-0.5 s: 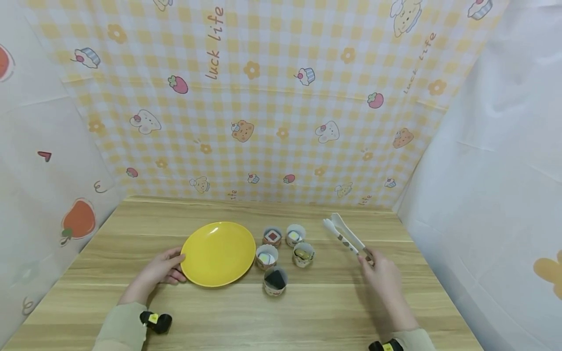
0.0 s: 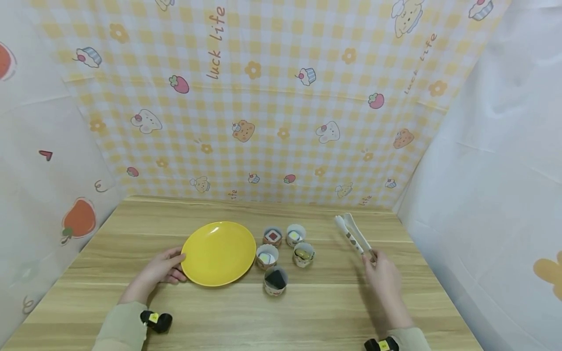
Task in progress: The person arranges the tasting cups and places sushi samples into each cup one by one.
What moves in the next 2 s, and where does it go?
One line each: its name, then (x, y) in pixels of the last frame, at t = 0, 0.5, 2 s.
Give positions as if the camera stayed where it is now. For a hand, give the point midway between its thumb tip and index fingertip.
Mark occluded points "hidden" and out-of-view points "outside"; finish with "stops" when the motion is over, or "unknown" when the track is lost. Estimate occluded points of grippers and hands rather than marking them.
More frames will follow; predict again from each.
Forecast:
right hand: (366, 254) (369, 255) (366, 266)

